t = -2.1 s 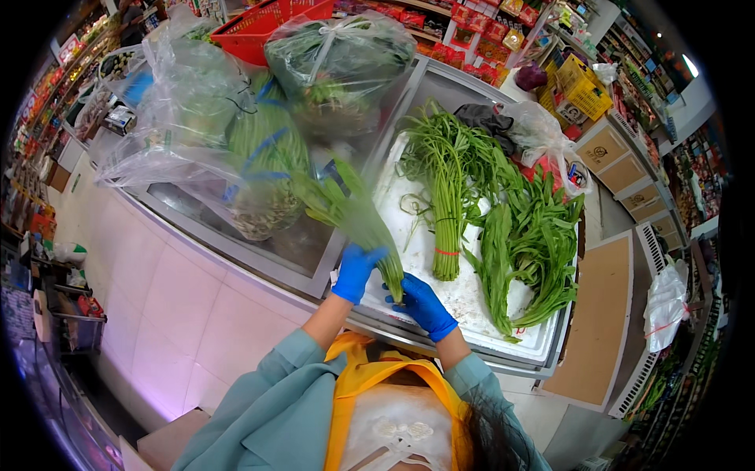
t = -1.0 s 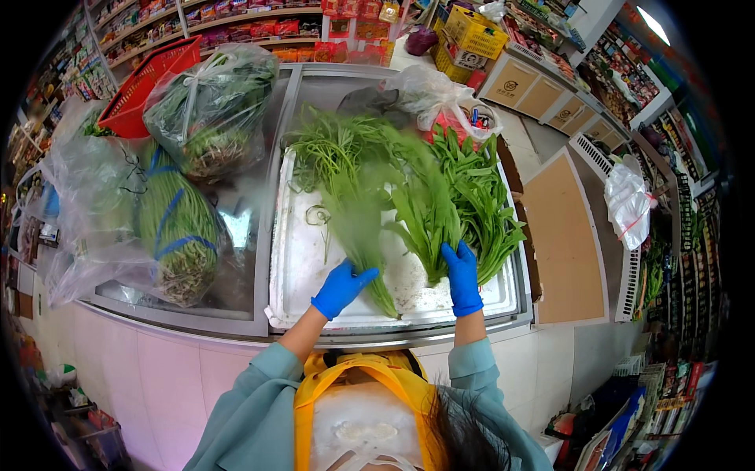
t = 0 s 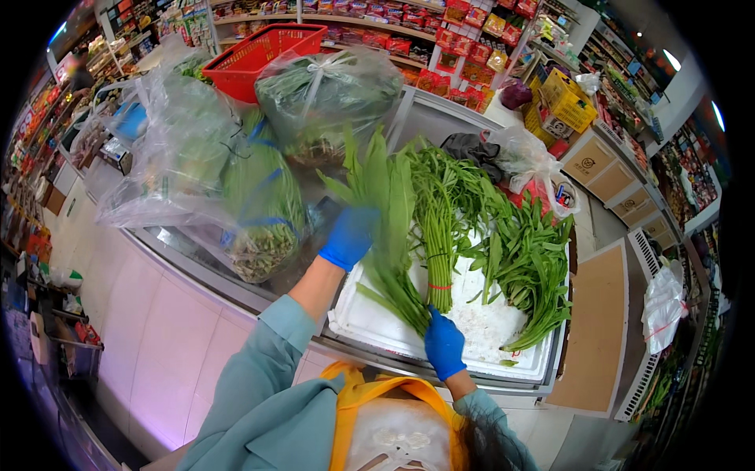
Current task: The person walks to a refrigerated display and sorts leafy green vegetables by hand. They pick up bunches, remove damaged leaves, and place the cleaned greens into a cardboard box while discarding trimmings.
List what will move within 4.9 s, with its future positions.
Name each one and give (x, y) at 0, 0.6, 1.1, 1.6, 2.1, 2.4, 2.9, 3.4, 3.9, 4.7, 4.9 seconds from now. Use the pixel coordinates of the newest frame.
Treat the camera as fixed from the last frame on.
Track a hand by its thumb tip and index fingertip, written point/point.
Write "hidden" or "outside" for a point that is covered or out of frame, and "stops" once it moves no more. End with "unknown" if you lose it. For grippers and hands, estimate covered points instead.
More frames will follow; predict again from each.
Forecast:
long-leaf lettuce head: (395, 288) (406, 296) (410, 304) (488, 285) (484, 295) (484, 289) (487, 296) (455, 273) (372, 267) (382, 270) (380, 266)
short leafy lettuce head: (380, 194) (384, 184) (353, 235) (346, 235) (333, 243) stops
left hand: (370, 222)/(375, 207) (359, 229)/(363, 217) (410, 272)/(419, 252) (390, 273)/(395, 268) (386, 279)/(395, 275) (387, 281)/(388, 279) (416, 326)/(427, 300) (471, 309)/(474, 288) (378, 299)/(377, 268) (404, 300)/(409, 274) (396, 286)/(396, 264)
right hand: (432, 334)/(437, 311) (413, 256)/(417, 234) (432, 339)/(439, 314) (498, 338)/(513, 319) (455, 337)/(461, 322) (475, 343)/(487, 329) (484, 344)/(500, 326) (472, 331)/(474, 312) (408, 313)/(417, 294) (445, 297)/(436, 292) (487, 300)/(482, 296)

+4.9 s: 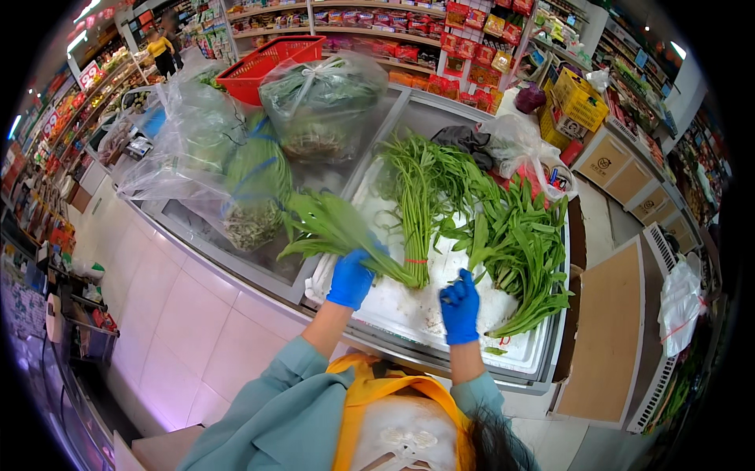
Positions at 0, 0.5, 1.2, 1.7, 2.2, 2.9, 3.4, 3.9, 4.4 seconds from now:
long-leaf lettuce head: (350, 235) (360, 229) (347, 235) (305, 250) (418, 228) (478, 250) (490, 251) (334, 250) (321, 283)
torn lettuce leaf: (464, 280) (627, 303) hidden hidden hidden hidden hidden hidden hidden
left hand: (364, 254)/(367, 236) (379, 262)/(380, 239) (361, 262)/(342, 229) (325, 248)/(312, 231) (407, 254)/(404, 237) (477, 262)/(477, 251) (494, 264)/(497, 248) (323, 286)/(322, 278) (503, 314)/(495, 301)
right hand: (465, 277)/(460, 273) (608, 332)/(609, 331) (386, 296)/(374, 276) (414, 305)/(408, 292) (415, 294)/(415, 276) (515, 253)/(516, 248) (552, 315)/(562, 299) (382, 292)/(385, 263) (508, 345)/(509, 338)

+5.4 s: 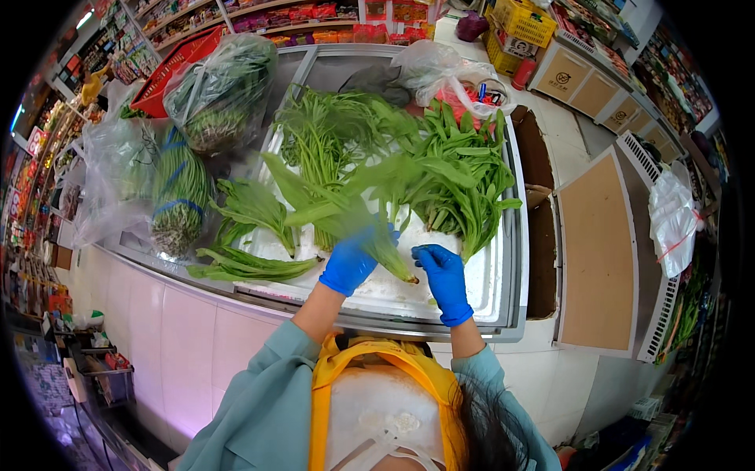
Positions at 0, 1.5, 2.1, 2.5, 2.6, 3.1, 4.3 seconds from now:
floppy lettuce head: (360, 212) (260, 187) (245, 176) (269, 216) stops
curved lettuce head: (481, 224) (481, 224) (481, 224) (481, 224) (481, 224) (472, 208) (544, 183)
left hand: (368, 228)/(380, 218) (247, 240)/(265, 223) (236, 245)/(255, 230) (360, 265)/(373, 267) (389, 268)/(401, 270) (454, 242)/(463, 238) (536, 222)/(544, 209)
right hand: (420, 254)/(415, 249) (297, 212)/(295, 199) (286, 154)/(282, 139) (412, 256)/(411, 245) (456, 262)/(465, 255) (461, 267)/(454, 267) (560, 261)/(562, 255)

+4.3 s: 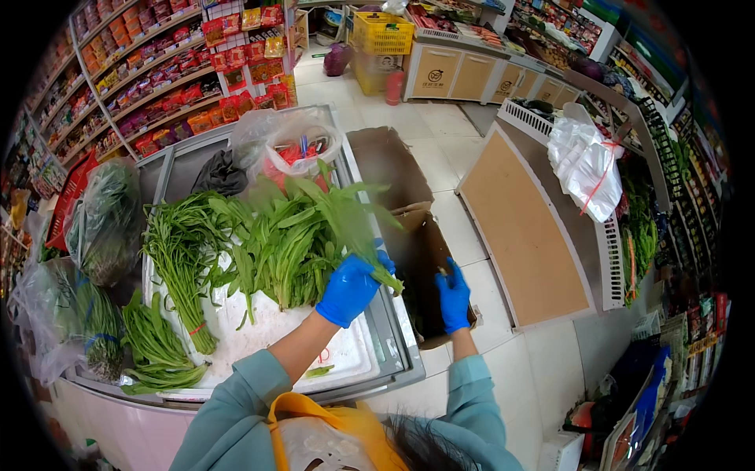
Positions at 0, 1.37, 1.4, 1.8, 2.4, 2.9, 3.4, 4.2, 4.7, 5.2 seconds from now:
curved lettuce head: (356, 230) (338, 246) (340, 247) (243, 266) (149, 331) (174, 303) (219, 276) (209, 295) (167, 359) (167, 359)
left hand: (373, 269)/(381, 250) (354, 289)/(367, 266) (350, 290)/(364, 265) (263, 303)/(270, 268) (151, 332)/(144, 307) (192, 323)/(186, 296) (232, 310)/(228, 287) (210, 330)/(212, 314) (220, 305)/(214, 291) (277, 279)/(291, 278)
right hand: (445, 281)/(447, 273) (427, 256)/(425, 251) (432, 260)/(432, 252) (301, 318)/(299, 302) (224, 347)/(207, 324) (194, 311)/(188, 300) (238, 293)/(236, 284) (345, 250)/(339, 254) (309, 267)/(319, 262) (329, 260)/(325, 257)

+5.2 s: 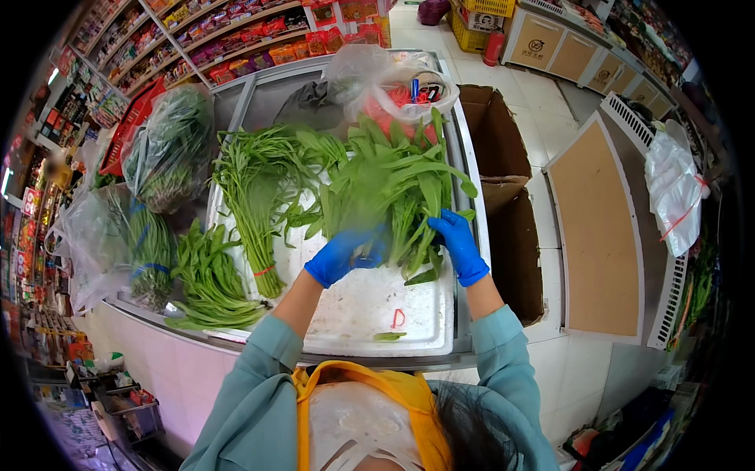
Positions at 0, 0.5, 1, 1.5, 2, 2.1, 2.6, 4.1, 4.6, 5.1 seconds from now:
broad-leaf lettuce head: (360, 206) (354, 230) (312, 164) (433, 233) (443, 223) (437, 208) (499, 202) (476, 211) (475, 212) (452, 222)
loose lettuce stalk: hidden (384, 232) (485, 255) (505, 295) hidden hidden hidden hidden hidden hidden
damaged lettuce leaf: hidden hidden hidden hidden hidden hidden hidden (501, 245) (525, 248) hidden
left hand: (367, 232)/(381, 232) (348, 275)/(362, 271) (296, 216)/(321, 214) (425, 290)/(433, 279) (424, 266)/(435, 259) (425, 244)/(436, 239) (483, 237)/(494, 238) (461, 264)/(459, 266) (453, 269)/(455, 262) (431, 264)/(430, 252)
right hand: (428, 220)/(423, 216) (372, 265)/(373, 260) (497, 298)/(484, 283) (462, 290)/(457, 267) (465, 280)/(452, 277) (491, 274)/(477, 265) (503, 252)/(511, 238) (538, 249)/(539, 244) (474, 269)/(479, 257) (497, 284)/(514, 262)

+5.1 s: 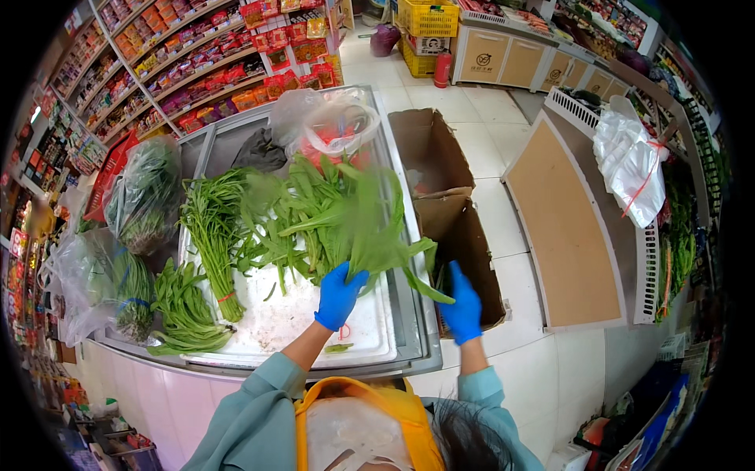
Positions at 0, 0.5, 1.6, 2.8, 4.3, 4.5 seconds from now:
broad-leaf lettuce head: (377, 235) (315, 238) (185, 303) (182, 301) hidden hidden
drooping lettuce head: (313, 230) (313, 230) (313, 230) (288, 259) (425, 155) (441, 172)
wilted lettuce leaf: hidden hidden hidden hidden (428, 281) (447, 286)
left hand: (367, 276)/(366, 267) (306, 276)/(302, 256) (212, 334)/(187, 336) (287, 282)/(297, 272) (387, 145)/(401, 152) (405, 161)/(419, 169)
right hand: (437, 289)/(452, 266) (307, 274)/(303, 256) (321, 310)/(319, 297) (315, 278)/(322, 262) (456, 273)/(448, 277) (462, 269)/(464, 267)

